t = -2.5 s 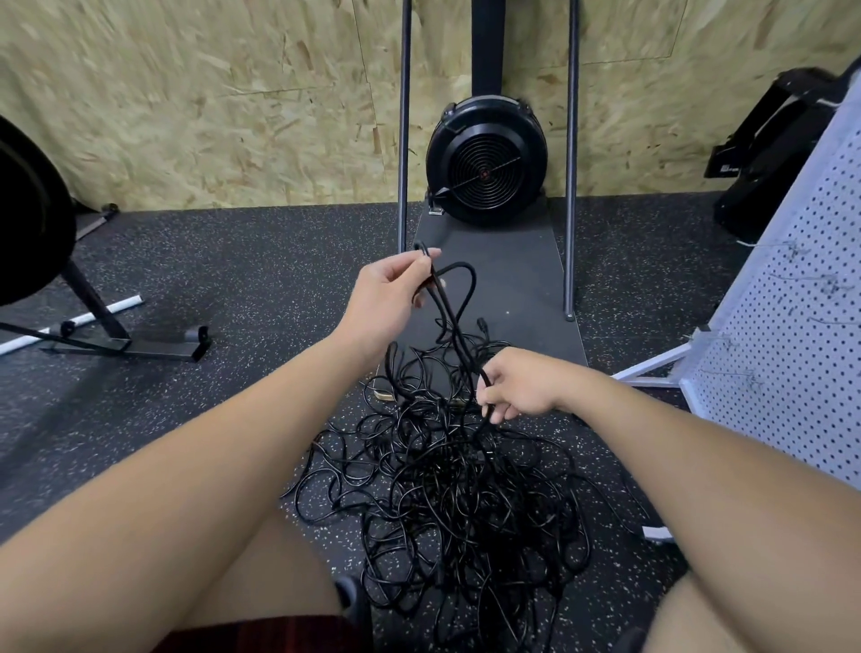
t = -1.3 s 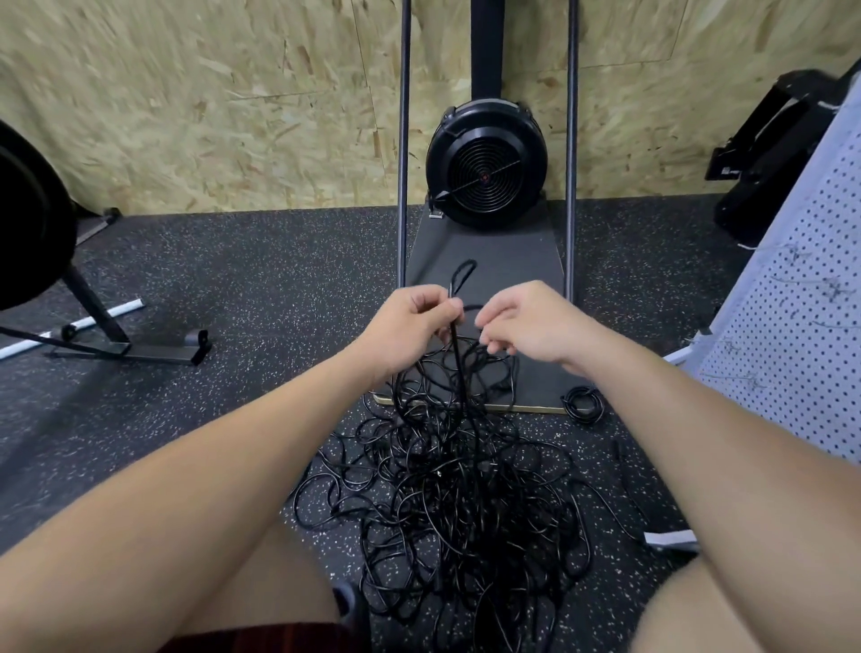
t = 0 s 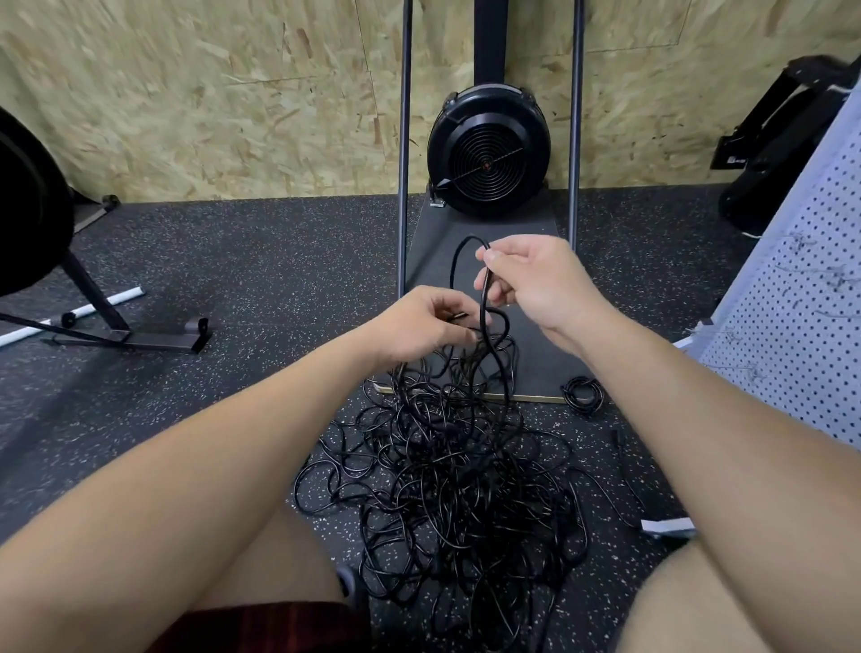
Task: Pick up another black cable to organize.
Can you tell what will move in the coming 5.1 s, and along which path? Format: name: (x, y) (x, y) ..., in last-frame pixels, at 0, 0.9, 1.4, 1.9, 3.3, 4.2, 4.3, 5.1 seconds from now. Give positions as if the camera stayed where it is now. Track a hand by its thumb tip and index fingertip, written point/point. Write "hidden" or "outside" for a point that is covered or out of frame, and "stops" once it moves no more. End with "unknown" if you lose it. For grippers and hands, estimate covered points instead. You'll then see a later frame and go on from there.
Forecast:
black power cable: (474, 299) (459, 322) (467, 296) (465, 290) (404, 276) (451, 296) (443, 292) (457, 319)
left hand: (474, 341)/(485, 324) (459, 304)/(466, 333) (445, 321)/(446, 332) (456, 292)/(467, 304) (414, 235)/(415, 267) (475, 277)/(485, 293) (458, 263)/(477, 278) (463, 280)/(487, 321)
right hand: (490, 256)/(481, 265) (481, 317)/(454, 287) (507, 298)/(516, 308) (483, 288)/(488, 297) (456, 367)/(468, 373) (475, 297)/(479, 301) (475, 316)/(481, 330) (473, 295)/(497, 279)

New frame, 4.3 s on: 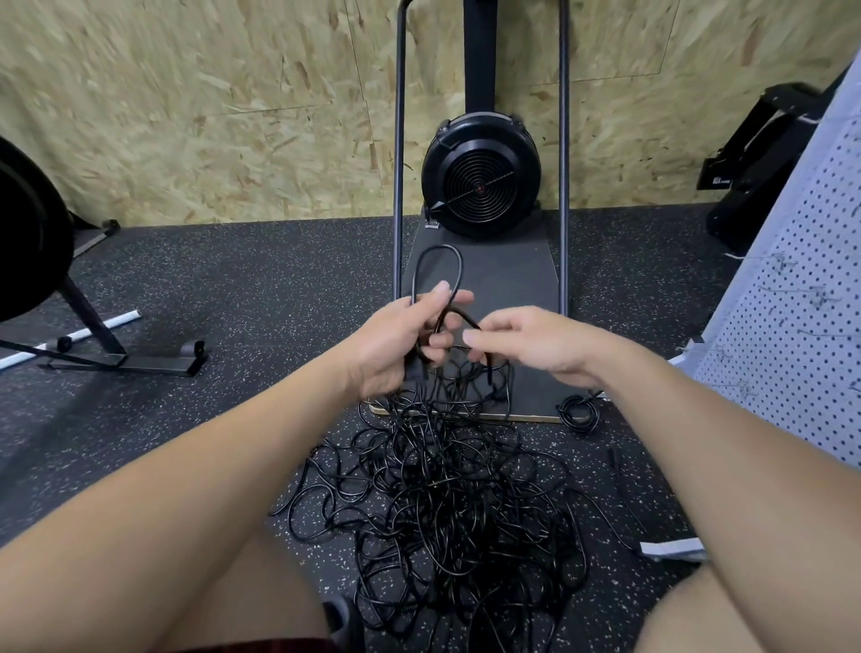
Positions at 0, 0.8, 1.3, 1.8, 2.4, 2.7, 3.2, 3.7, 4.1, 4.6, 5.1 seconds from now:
black power cable: (433, 316) (447, 343) (467, 328) (462, 327) (477, 335) (470, 334) (440, 295) (385, 282) (437, 302) (449, 304) (441, 300)
left hand: (447, 289)/(466, 302) (452, 305)/(477, 345) (499, 350)/(495, 353) (490, 333)/(483, 365) (494, 336)/(509, 352) (493, 341)/(497, 357) (457, 299)/(456, 309) (397, 286)/(397, 292) (424, 254)/(437, 329) (473, 292)/(472, 330) (476, 328)/(471, 307)
right hand: (464, 341)/(471, 354) (462, 319)/(485, 304) (488, 274)/(493, 262) (470, 266)/(473, 300) (486, 244)/(524, 281) (477, 248)/(507, 289) (458, 424)/(439, 368) (442, 356)/(446, 361) (439, 301)/(439, 332) (458, 320)/(465, 345) (485, 249)/(484, 270)

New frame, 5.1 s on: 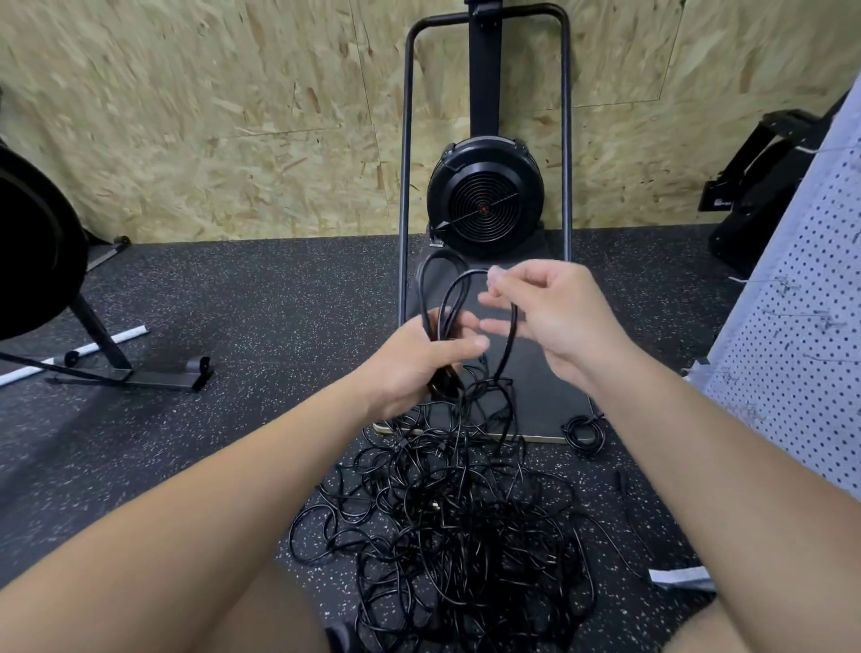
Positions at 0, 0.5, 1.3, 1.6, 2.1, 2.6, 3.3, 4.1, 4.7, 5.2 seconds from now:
black power cable: (448, 323) (473, 344) (483, 345) (483, 347) (435, 307) (390, 309) (441, 327) (459, 340) (463, 339) (445, 325)
left hand: (483, 350)/(477, 329) (508, 357)/(502, 369) (503, 337)/(514, 339) (510, 365)/(515, 373) (453, 313)/(463, 318) (406, 316)/(417, 318) (468, 338)/(457, 337) (487, 352)/(497, 356) (491, 354)/(505, 352) (472, 333)/(477, 339)
right hand: (491, 273)/(490, 293) (489, 272)/(491, 291) (518, 267)/(496, 266) (507, 263)/(487, 267) (511, 399)/(471, 386) (454, 355)/(455, 367) (480, 321)/(483, 349) (488, 294)/(495, 313) (496, 297)/(481, 295) (491, 322)/(473, 319)

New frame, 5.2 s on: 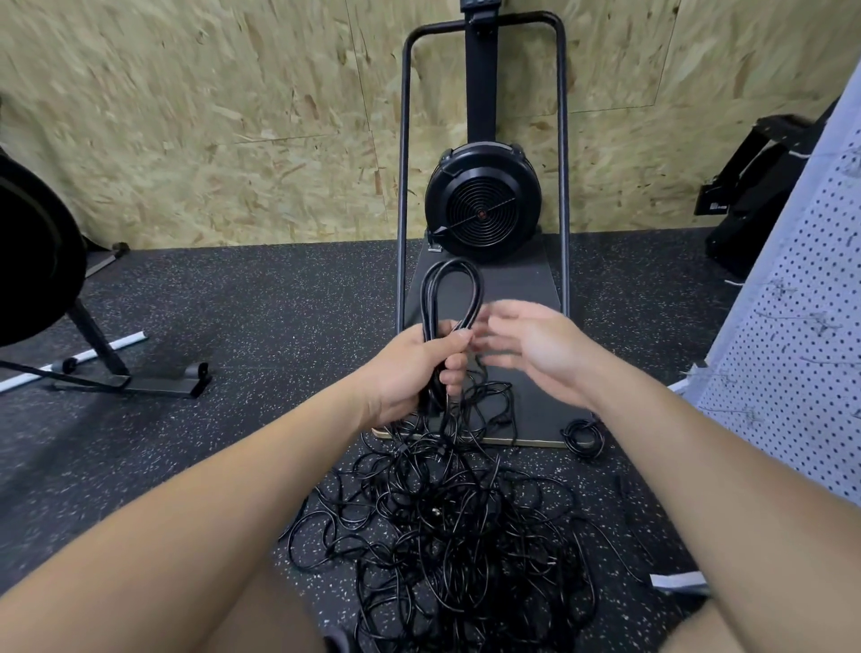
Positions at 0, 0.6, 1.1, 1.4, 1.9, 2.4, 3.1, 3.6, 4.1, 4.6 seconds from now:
black power cable: (444, 330) (371, 295) (395, 310) (441, 336) (427, 325) (470, 355) (473, 361) (435, 318) (377, 302) (440, 325)
left hand: (471, 337)/(475, 343) (394, 293)/(394, 299) (414, 315)/(413, 330) (457, 298)/(465, 355) (453, 360)/(444, 342) (504, 376)/(495, 387) (497, 367)/(485, 397) (460, 310)/(458, 328) (397, 291)/(391, 309) (475, 310)/(473, 352)
right hand: (489, 327)/(471, 323) (452, 394)/(461, 389) (450, 353)/(472, 385) (459, 321)/(470, 361) (472, 379)/(473, 379) (491, 293)/(488, 303) (501, 292)/(501, 295) (475, 433)/(462, 414) (457, 386)/(460, 393) (454, 325)/(472, 360)

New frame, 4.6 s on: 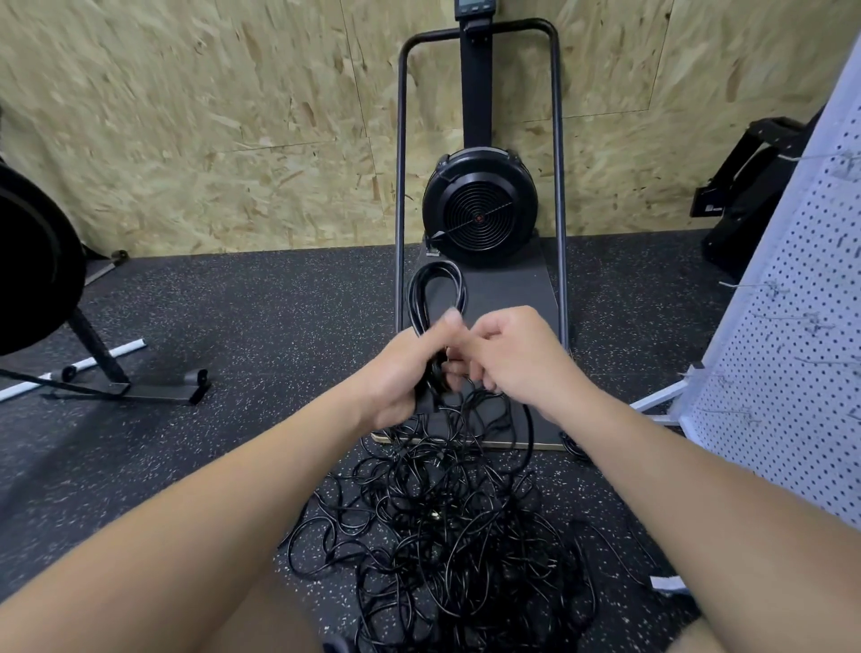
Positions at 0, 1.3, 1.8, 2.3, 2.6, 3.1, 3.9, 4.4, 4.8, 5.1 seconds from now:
black power cable: (436, 330) (472, 344) (473, 339) (479, 362) (483, 357) (489, 366) (445, 323) (398, 308) (437, 334) (457, 345)
left hand: (470, 315)/(469, 356) (517, 382)/(515, 374) (516, 373)/(516, 354) (508, 397)/(498, 409) (516, 386)/(509, 387) (512, 381)/(541, 376) (469, 318)/(468, 339) (420, 299)/(414, 317) (450, 300)/(454, 353) (490, 384)/(480, 371)
right hand: (450, 329)/(468, 363) (492, 277)/(478, 303) (490, 277)/(479, 259) (474, 318)/(464, 294) (473, 308)/(470, 298) (504, 248)/(500, 290) (488, 360)/(471, 358) (468, 443)/(469, 432) (453, 339)/(471, 360) (463, 336)/(498, 364)

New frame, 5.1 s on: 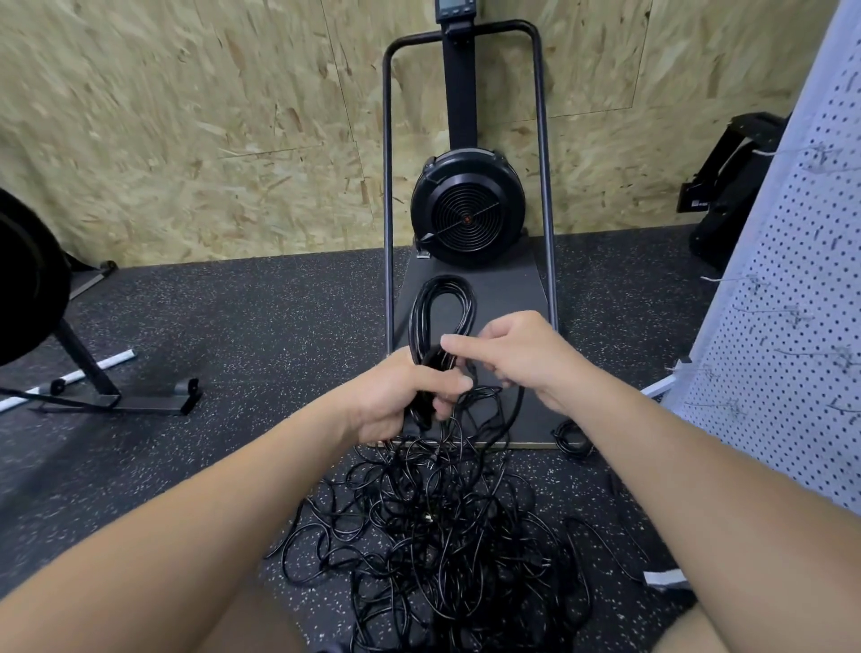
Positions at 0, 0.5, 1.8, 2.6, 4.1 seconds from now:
black power cable: (437, 347) (408, 335) (386, 311) (435, 337) (452, 350)
left hand: (472, 386)/(462, 373) (450, 357)/(431, 358) (414, 306)/(410, 322) (447, 304)/(455, 367) (475, 343)/(490, 365)
right hand: (443, 339)/(479, 365) (472, 313)/(475, 339) (449, 433)/(456, 414) (442, 333)/(459, 371) (476, 274)/(485, 289)

